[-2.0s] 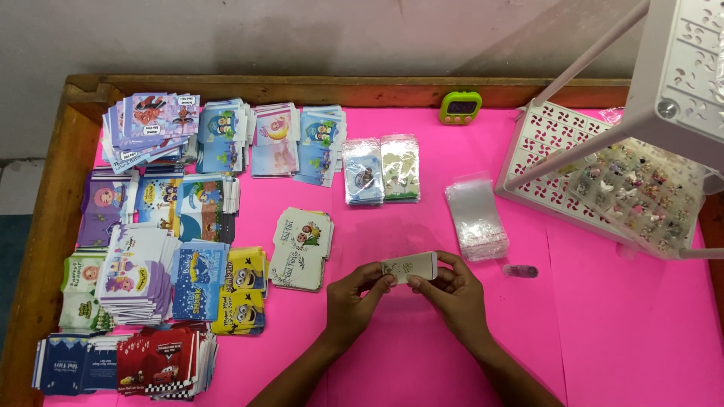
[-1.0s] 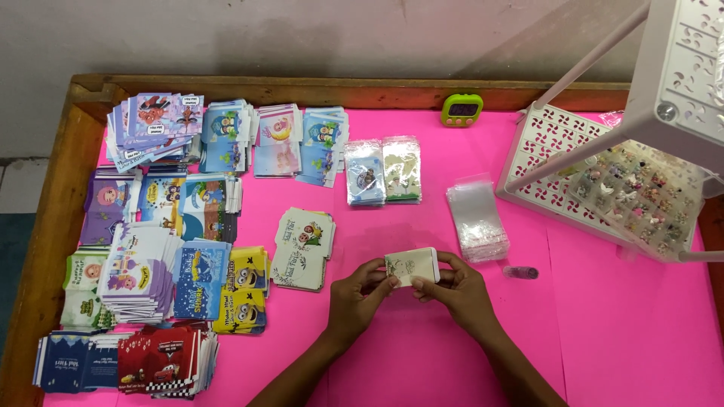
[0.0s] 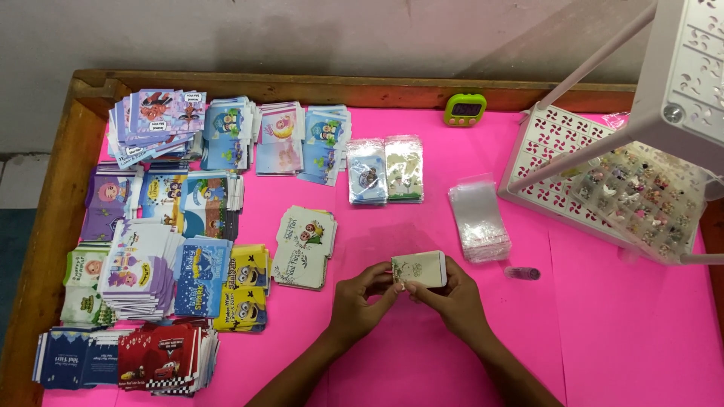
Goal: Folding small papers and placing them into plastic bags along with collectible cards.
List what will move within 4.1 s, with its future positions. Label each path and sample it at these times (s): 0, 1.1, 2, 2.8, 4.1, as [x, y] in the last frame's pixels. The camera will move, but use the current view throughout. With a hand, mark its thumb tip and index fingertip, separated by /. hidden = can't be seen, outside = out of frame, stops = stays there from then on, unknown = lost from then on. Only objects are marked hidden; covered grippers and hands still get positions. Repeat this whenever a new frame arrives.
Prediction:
folded cream and green paper envelope: [419, 270] [410, 262] [420, 294] [410, 314] [409, 302]
left hand: [400, 289]/[393, 264] [393, 280]/[384, 252] [394, 282]/[400, 278] [401, 288]/[399, 288] [397, 280]/[395, 280]
right hand: [410, 287]/[417, 263] [418, 281]/[429, 247] [424, 282]/[419, 275] [408, 292]/[404, 292] [418, 285]/[410, 278]

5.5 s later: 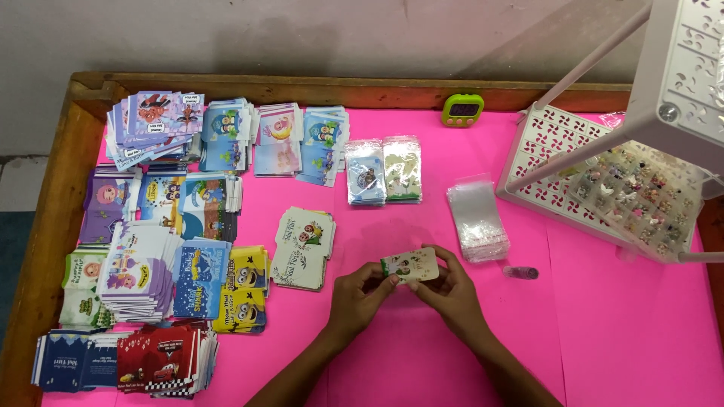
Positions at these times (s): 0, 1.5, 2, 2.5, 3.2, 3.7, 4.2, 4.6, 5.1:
folded cream and green paper envelope: [409, 267] [406, 298] [404, 305] [400, 309] [408, 302] [397, 299] [402, 276] [405, 269] [406, 265]
left hand: [397, 280]/[394, 275] [392, 282]/[393, 283] [398, 287]/[397, 282] [392, 284]/[392, 281] [396, 283]/[393, 281] [384, 275]/[383, 281] [378, 275]/[386, 273] [387, 277]/[392, 266] [393, 283]/[396, 267]
right hand: [411, 286]/[422, 248] [417, 284]/[414, 278] [414, 288]/[414, 290] [419, 286]/[419, 290] [408, 285]/[402, 282] [409, 292]/[400, 293] [425, 274]/[417, 271] [455, 252]/[471, 228] [454, 254]/[470, 232]

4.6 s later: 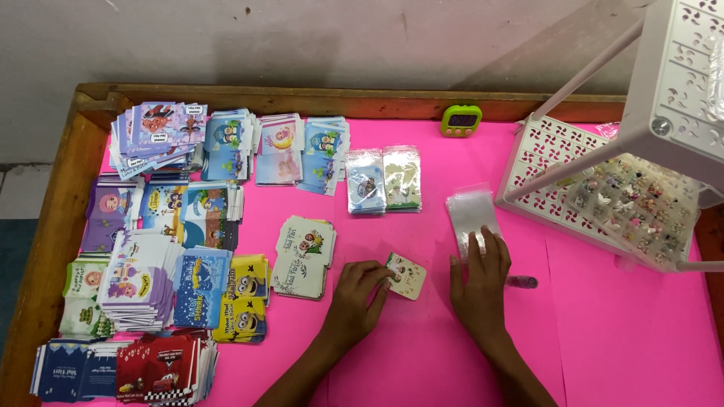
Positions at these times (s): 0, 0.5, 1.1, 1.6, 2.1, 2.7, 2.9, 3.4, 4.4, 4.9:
folded cream and green paper envelope: [405, 276] [407, 272] [404, 266] [402, 275] [418, 274] [421, 281] [415, 283] [412, 291] [409, 278] [408, 279]
clear plastic bag: [474, 224] [472, 225] [383, 274] [372, 264] [370, 260] [380, 267] [384, 267] [413, 288] [416, 280] [416, 280]
left hand: [387, 284]/[392, 272] [393, 289]/[397, 274] [383, 284]/[387, 274] [368, 269]/[374, 265] [367, 268]/[373, 268] [374, 275]/[380, 275] [377, 278]/[383, 278] [392, 291]/[395, 280] [390, 292]/[386, 275] [389, 288]/[388, 286]
right hand: [455, 259]/[470, 235] [454, 261]/[470, 239] [401, 305]/[391, 285] [405, 286]/[414, 261] [424, 279]/[429, 266] [425, 287]/[431, 273] [420, 290]/[426, 277] [417, 295]/[423, 279] [426, 288]/[427, 285] [421, 290]/[432, 296]

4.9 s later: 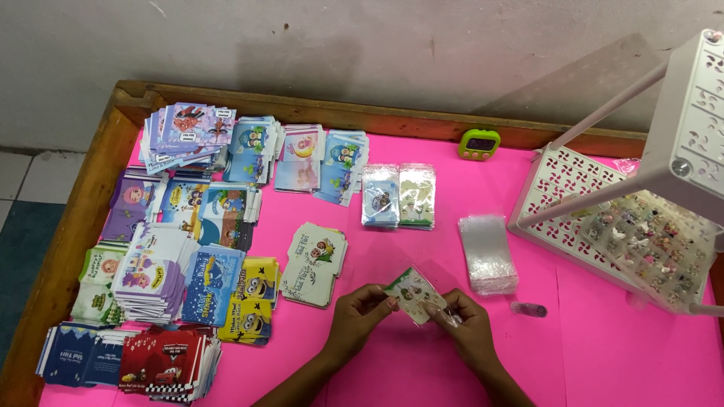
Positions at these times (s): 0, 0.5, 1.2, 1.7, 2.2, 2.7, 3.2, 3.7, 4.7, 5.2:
folded cream and green paper envelope: [415, 296] [416, 297] [414, 298] [399, 281] [423, 298] [422, 298] [416, 303] [412, 300] [412, 347] [404, 297]
clear plastic bag: [423, 298] [423, 301] [424, 303] [406, 272] [429, 287] [425, 288] [415, 298] [405, 295] [412, 346] [399, 290]
left hand: [395, 303]/[395, 302] [401, 309]/[400, 308] [394, 303]/[392, 287] [400, 308]/[385, 297] [400, 307]/[403, 298] [402, 309]/[403, 301] [406, 314]/[400, 305] [402, 310]/[397, 305] [410, 318]/[406, 319] [383, 291]/[364, 256]
right hand: [427, 309]/[438, 316] [427, 312]/[435, 311] [424, 312]/[434, 311] [457, 312]/[427, 295] [429, 309]/[428, 312] [434, 305]/[434, 311] [415, 321]/[416, 309] [426, 316]/[421, 313] [413, 328]/[411, 333] [428, 310]/[421, 308]

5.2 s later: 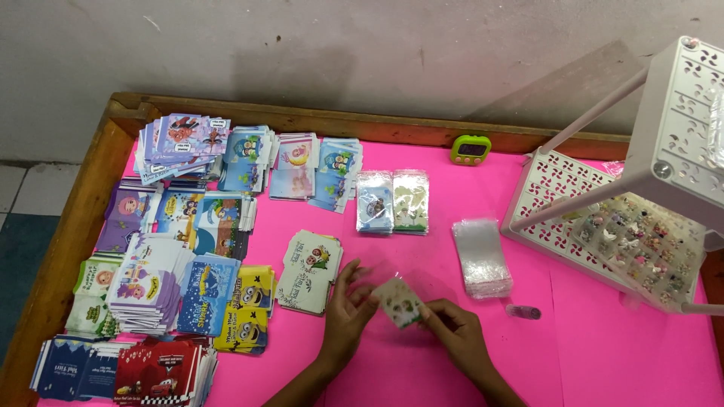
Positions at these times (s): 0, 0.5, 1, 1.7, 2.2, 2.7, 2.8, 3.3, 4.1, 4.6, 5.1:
folded cream and green paper envelope: [399, 302] [417, 303] [434, 330] [407, 288] [425, 238] [406, 207] stops
clear plastic bag: [395, 295] [421, 292] [440, 321] [405, 282] [425, 231] [406, 201] stops
left hand: [378, 296]/[359, 262] [396, 313]/[399, 300] [414, 333]/[413, 327] [391, 306]/[388, 306] [400, 317]/[398, 314] [399, 324]/[397, 323] [400, 325]/[398, 323] [401, 327]/[399, 325] [394, 319]/[393, 318] [336, 268]/[318, 255] [330, 270]/[328, 276]
right hand: [424, 314]/[417, 312] [415, 322]/[418, 294] [434, 303]/[434, 301] [423, 307]/[422, 307] [440, 263]/[448, 250] [418, 226]/[426, 221] [418, 229]/[425, 223] [397, 233]/[405, 206] [396, 258]/[421, 223] [402, 324]/[414, 285] [400, 324]/[410, 287]

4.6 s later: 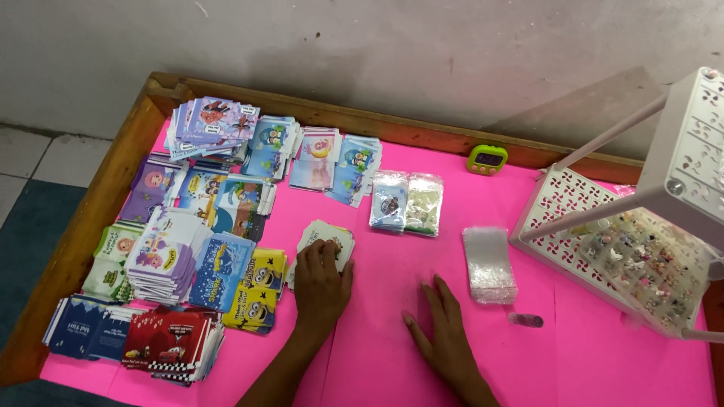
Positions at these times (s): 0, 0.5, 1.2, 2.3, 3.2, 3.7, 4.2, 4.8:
unfolded cream envelope paper with white back: [322, 251] [322, 251] [322, 251] [321, 254] [405, 318] [410, 290] stops
small purple glue stick: [526, 320] [526, 320] [526, 320] [526, 320] [526, 320] [526, 320] [524, 320] [450, 330]
left hand: [349, 260]/[334, 244] [343, 260]/[341, 266] [341, 259]/[338, 254] [348, 262]/[344, 256] [395, 304]/[392, 287] [409, 314]/[412, 297] [404, 319]/[412, 307] [404, 317]/[411, 301]
right hand: [408, 320]/[424, 284] [406, 321]/[419, 286] [407, 321]/[418, 285] [407, 322]/[419, 286] [424, 316]/[427, 297] [435, 303]/[448, 290] [517, 322]/[562, 326] [442, 332]/[445, 313]

